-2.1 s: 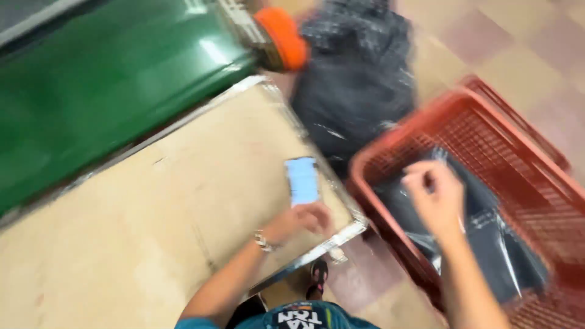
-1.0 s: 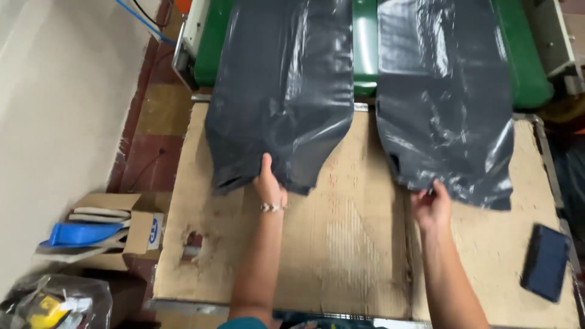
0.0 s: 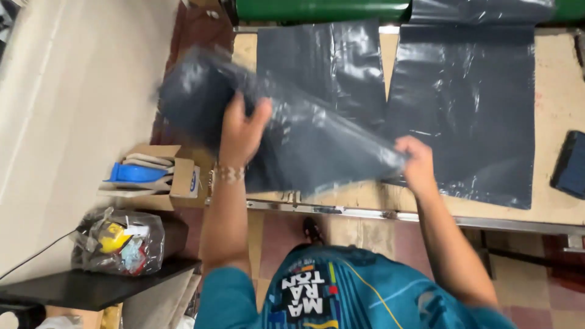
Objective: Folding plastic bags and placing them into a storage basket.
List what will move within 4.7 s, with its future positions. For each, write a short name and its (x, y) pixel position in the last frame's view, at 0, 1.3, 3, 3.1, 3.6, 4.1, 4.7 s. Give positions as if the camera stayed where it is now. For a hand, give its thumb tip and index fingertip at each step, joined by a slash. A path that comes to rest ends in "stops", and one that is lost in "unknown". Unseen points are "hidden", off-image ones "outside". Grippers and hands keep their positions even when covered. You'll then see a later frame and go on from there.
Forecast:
black plastic bag: (297, 123) (309, 80) (323, 99) (329, 108) (329, 113) (332, 114) (332, 126)
left hand: (268, 112)/(259, 94) (267, 161)/(254, 154) (282, 116)/(273, 115) (255, 115)/(259, 115) (269, 178)/(267, 160) (261, 165)/(264, 158) (287, 192)/(283, 191)
right hand: (391, 155)/(395, 154) (385, 150)/(399, 135) (379, 104)/(381, 103) (383, 124)/(384, 122) (399, 146)/(388, 138) (391, 155)/(387, 143) (308, 182)/(301, 163)

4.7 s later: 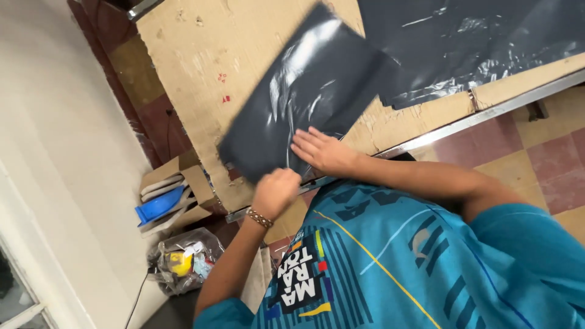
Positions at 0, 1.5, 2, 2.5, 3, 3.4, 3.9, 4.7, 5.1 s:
black plastic bag: (471, 41) outside outside outside outside outside outside outside outside
left hand: (295, 182)/(291, 184) (434, 59)/(412, 37) (439, 57)/(422, 35) (458, 75)/(437, 57) (516, 194)/(497, 186) (486, 62)/(496, 54) outside outside outside
right hand: (311, 160)/(293, 147) outside outside outside outside outside outside outside outside

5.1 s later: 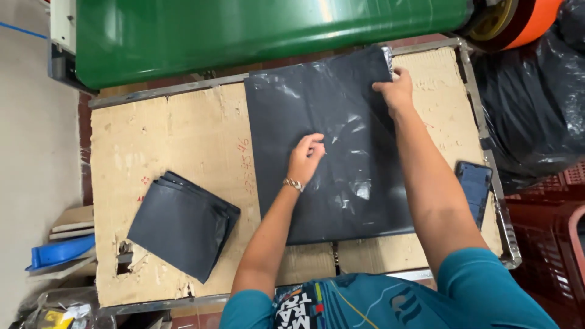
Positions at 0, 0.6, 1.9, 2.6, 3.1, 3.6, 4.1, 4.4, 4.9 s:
black plastic bag: (183, 225) (183, 225) (183, 225) (183, 225) (183, 225) (184, 221) (174, 217) (181, 230) (208, 244)
black plastic bag: (329, 151) (333, 195) (371, 199) (396, 217) (188, 230) (182, 218) (175, 214) (182, 225) (210, 242)
left hand: (320, 144)/(323, 137) (249, 156)/(257, 156) (338, 173)/(331, 181) (344, 207)/(347, 214) (135, 230)/(115, 221) (143, 202)/(129, 193) (158, 217)/(126, 201) (169, 193)/(156, 182) (188, 229)/(167, 216)
right hand: (370, 87)/(389, 73) (398, 207)/(398, 209) (398, 237)/(391, 239) (423, 239)/(417, 230) (228, 241)/(231, 228) (207, 236)/(221, 225) (177, 278)/(157, 264) (168, 273)/(162, 246) (221, 244)/(224, 224)

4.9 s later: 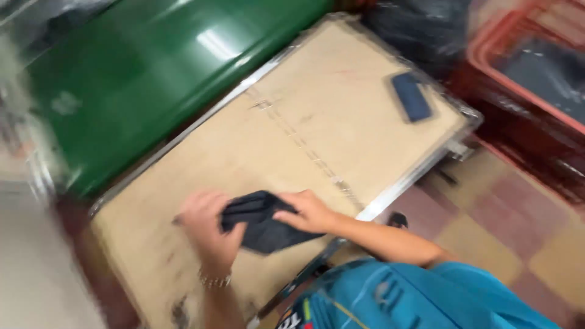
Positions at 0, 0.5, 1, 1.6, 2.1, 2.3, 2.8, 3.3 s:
black plastic bag: (267, 221) (561, 69) (544, 92) (575, 79) (580, 78) (575, 75) stops
left hand: (244, 211)/(223, 199) (523, 70)/(513, 59) (511, 80)/(496, 78) outside/(553, 106) outside/(579, 96) outside (427, 197)/(423, 200) (217, 228)/(224, 227)
right hand: (277, 215)/(269, 200) outside outside/(584, 88) (564, 52)/(566, 30) (563, 54)/(561, 33) outside (461, 114)/(458, 98) (392, 135)/(393, 128)

